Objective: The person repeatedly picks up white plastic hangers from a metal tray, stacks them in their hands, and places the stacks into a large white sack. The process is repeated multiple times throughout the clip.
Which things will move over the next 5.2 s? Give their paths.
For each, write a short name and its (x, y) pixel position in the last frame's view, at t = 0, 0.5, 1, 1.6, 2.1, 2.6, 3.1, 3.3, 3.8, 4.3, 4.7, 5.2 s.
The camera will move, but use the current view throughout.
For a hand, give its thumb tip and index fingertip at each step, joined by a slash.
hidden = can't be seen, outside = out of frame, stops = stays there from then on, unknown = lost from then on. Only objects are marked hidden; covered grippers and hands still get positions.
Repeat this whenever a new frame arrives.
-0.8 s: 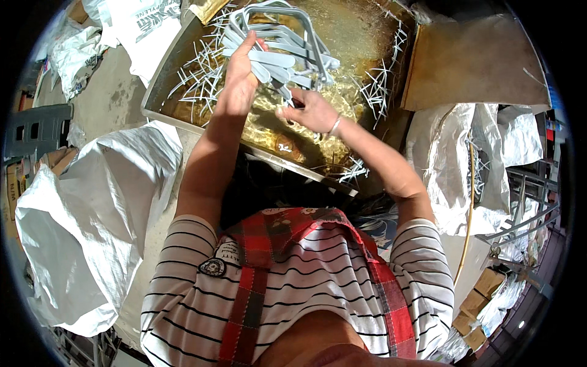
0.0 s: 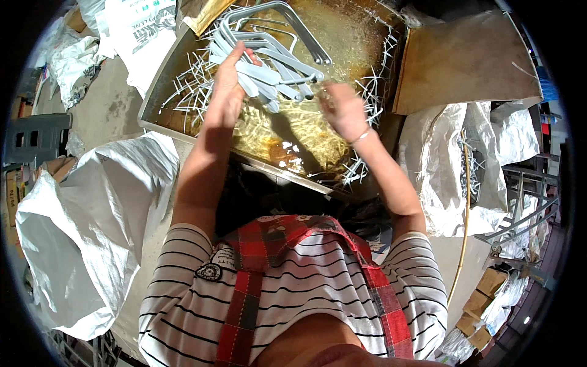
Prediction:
bunch of grey-white plastic hangers: (268, 53) (278, 81) (283, 85) (243, 58) (258, 105) (342, 110) (349, 110) (347, 108) (318, 113) (318, 115) (330, 123) (331, 114)
left hand: (238, 43)/(245, 49) (253, 55)/(255, 61) (274, 60)/(275, 66) (265, 86)/(260, 78) (273, 125)/(272, 122) (327, 134)/(323, 127) (314, 94)/(319, 91) (297, 68)/(305, 85) (319, 87)/(317, 86) (334, 99)/(333, 98) (317, 93)/(325, 95) (265, 57)/(269, 59)
right hand: (315, 105)/(321, 83) (278, 136)/(287, 116) (268, 146)/(300, 140) (371, 129)/(395, 109) (342, 146)/(353, 143) (374, 103)/(357, 102) (381, 111)/(378, 109) (358, 123)/(367, 111) (316, 165)/(316, 139) (326, 136)/(332, 134) (348, 121)/(339, 113) (350, 116)/(356, 116)

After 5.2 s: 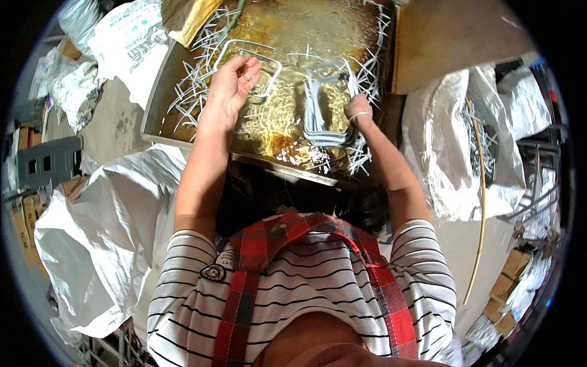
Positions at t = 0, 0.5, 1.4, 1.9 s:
bunch of grey-white plastic hangers: (330, 103) (314, 100) hidden (87, 279)
large white woven sack: (105, 234) (105, 234) (105, 234) (108, 263)
left hand: (246, 56)/(251, 57) (272, 76)/(270, 74) unknown
right hand: (350, 103)/(357, 102) (336, 107)/(338, 109) (30, 96)/(60, 48) (65, 210)/(62, 194)

